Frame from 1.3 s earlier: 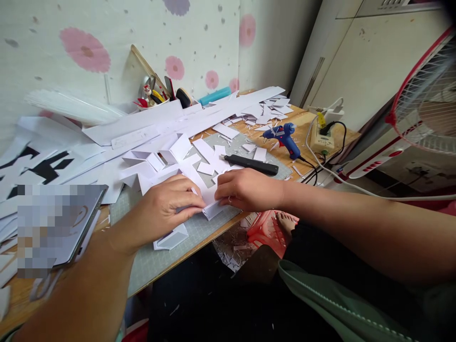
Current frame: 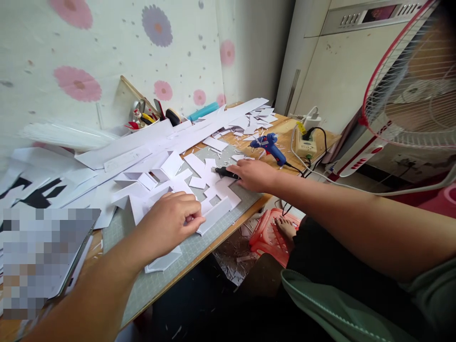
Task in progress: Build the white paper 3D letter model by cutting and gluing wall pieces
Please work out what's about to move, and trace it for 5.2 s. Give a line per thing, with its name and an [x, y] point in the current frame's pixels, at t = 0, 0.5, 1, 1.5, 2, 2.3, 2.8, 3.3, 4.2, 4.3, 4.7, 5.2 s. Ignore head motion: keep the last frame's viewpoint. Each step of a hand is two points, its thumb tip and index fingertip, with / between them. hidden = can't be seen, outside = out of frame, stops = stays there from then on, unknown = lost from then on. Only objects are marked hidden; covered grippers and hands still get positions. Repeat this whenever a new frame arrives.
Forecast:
white paper wall piece: [214, 216] [214, 216] [214, 217] [214, 218] [212, 217] [213, 217] [213, 217] [214, 215] [211, 208] [210, 207] [197, 197] [167, 208]
black utility knife: [231, 174] [279, 196] [277, 220] [249, 215] [242, 217] [243, 227] [244, 249] [243, 241] [232, 186] stops
left hand: [201, 214]/[191, 226] [199, 216]/[191, 227] [200, 215]/[192, 227] [202, 216]/[194, 227] [203, 216]/[194, 227] [203, 216]/[192, 227] [203, 216]/[191, 228] [204, 215]/[191, 229] [196, 209]/[195, 219] [195, 205]/[193, 216] [191, 202]/[195, 202] [166, 204]/[177, 206]
right hand: [238, 181]/[229, 171] [278, 191]/[253, 169] [247, 231]/[258, 224] [232, 230]/[230, 220] [226, 230]/[227, 220] [227, 237]/[226, 226] [226, 247]/[224, 237] [225, 241]/[224, 231] [237, 173]/[223, 174] [228, 165]/[221, 163] [192, 180]/[208, 187] [185, 148]/[193, 169]

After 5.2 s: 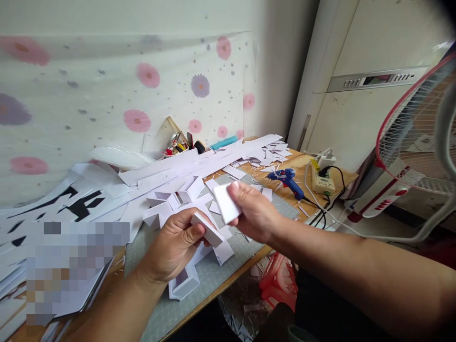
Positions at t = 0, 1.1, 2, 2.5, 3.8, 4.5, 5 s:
white paper wall piece: [208, 229] [200, 205] [203, 210] [209, 215] [205, 211] [204, 208] [204, 202]
white paper offcut: [227, 202] [247, 227] stops
blue hot glue gun: [286, 179] [286, 179] [284, 186] [273, 199] [277, 205] [275, 207] [279, 201]
left hand: [210, 226]/[214, 229] [201, 211]/[200, 210] [196, 204]/[192, 204] [201, 210]/[197, 214] [196, 206]/[194, 211] [197, 206]/[193, 209] [200, 213]/[193, 209]

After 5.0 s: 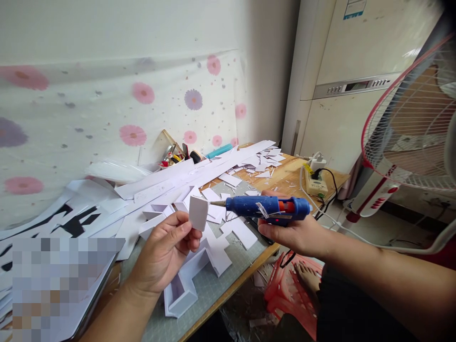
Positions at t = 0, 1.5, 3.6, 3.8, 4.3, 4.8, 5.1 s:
white paper wall piece: [198, 213] [195, 211] [215, 223] [219, 232] [228, 232] [237, 223] [236, 230]
blue hot glue gun: [269, 208] [257, 224] [281, 185] stops
smartphone: [63, 287] [63, 287] [63, 287] [63, 287] [63, 287] [80, 292] [80, 292]
left hand: [194, 224]/[188, 221] [192, 224]/[185, 221] [203, 232]/[202, 236] [207, 235]/[207, 241] [141, 253]/[148, 252] [72, 312]/[82, 295] [79, 311]/[80, 296]
right hand: [263, 227]/[273, 221] [256, 241]/[270, 240] [279, 182]/[282, 173] [245, 209]/[239, 202] [232, 226]/[222, 228] [238, 217]/[238, 218] [234, 221]/[237, 222]

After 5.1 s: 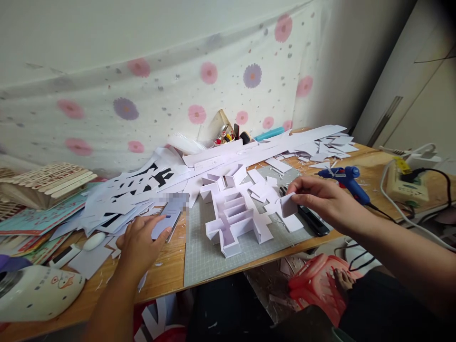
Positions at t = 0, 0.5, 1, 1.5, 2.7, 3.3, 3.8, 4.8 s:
white paper wall piece: [289, 205] [273, 212] [271, 212] [265, 221] [263, 230] stops
smartphone: [168, 216] [171, 214] [175, 215] stops
left hand: [168, 226]/[167, 218] [172, 223]/[166, 217] [178, 222]/[175, 215] [247, 234]/[259, 222] [247, 233]/[257, 227] [247, 235]/[259, 229] [247, 237]/[262, 232] [245, 235]/[260, 228]
right hand: [289, 196]/[290, 200] [277, 206]/[280, 209] [276, 207]/[278, 209] [277, 219]/[271, 219] [274, 227]/[270, 228] stops

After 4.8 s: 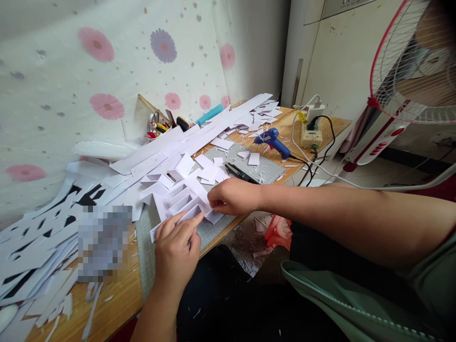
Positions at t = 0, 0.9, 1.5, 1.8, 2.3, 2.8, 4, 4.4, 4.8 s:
white paper wall piece: [213, 216] [213, 216] [213, 215] [213, 215] [209, 204] stops
small white paper rectangle: hidden hidden hidden hidden hidden [215, 169] [203, 176] [206, 174] [206, 185]
left hand: [192, 228]/[204, 215] [191, 228]/[205, 214] [192, 228]/[204, 215] [192, 228]/[204, 214] [169, 229]/[175, 219] [177, 178]/[180, 180] [189, 192]/[195, 190] [192, 194]/[199, 187] [196, 196]/[203, 184]
right hand: [218, 209]/[217, 212] [218, 209]/[217, 212] [218, 208]/[217, 211] [218, 211]/[214, 210] [230, 176]/[228, 179] [247, 174]/[243, 172] [203, 180]/[200, 169] [211, 176]/[198, 171] [217, 188]/[198, 181]

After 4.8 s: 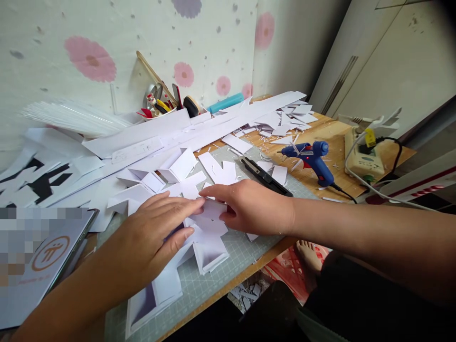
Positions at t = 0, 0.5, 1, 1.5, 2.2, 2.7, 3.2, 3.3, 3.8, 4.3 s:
small white paper rectangle: [213, 217] [209, 229] [217, 232] [213, 240] [209, 235] [214, 231] stops
left hand: [193, 229]/[206, 205] [191, 233]/[207, 222] [186, 234]/[210, 230] [185, 234]/[205, 242] [193, 240]/[206, 248] [188, 241]/[212, 242] stops
right hand: [226, 214]/[200, 196] [224, 236]/[200, 216] [220, 220]/[209, 220] [215, 220]/[211, 225] [213, 222]/[209, 228] [216, 216]/[218, 227] [217, 218]/[218, 228] [216, 217]/[216, 228] [217, 218]/[215, 229] [219, 221]/[215, 230]

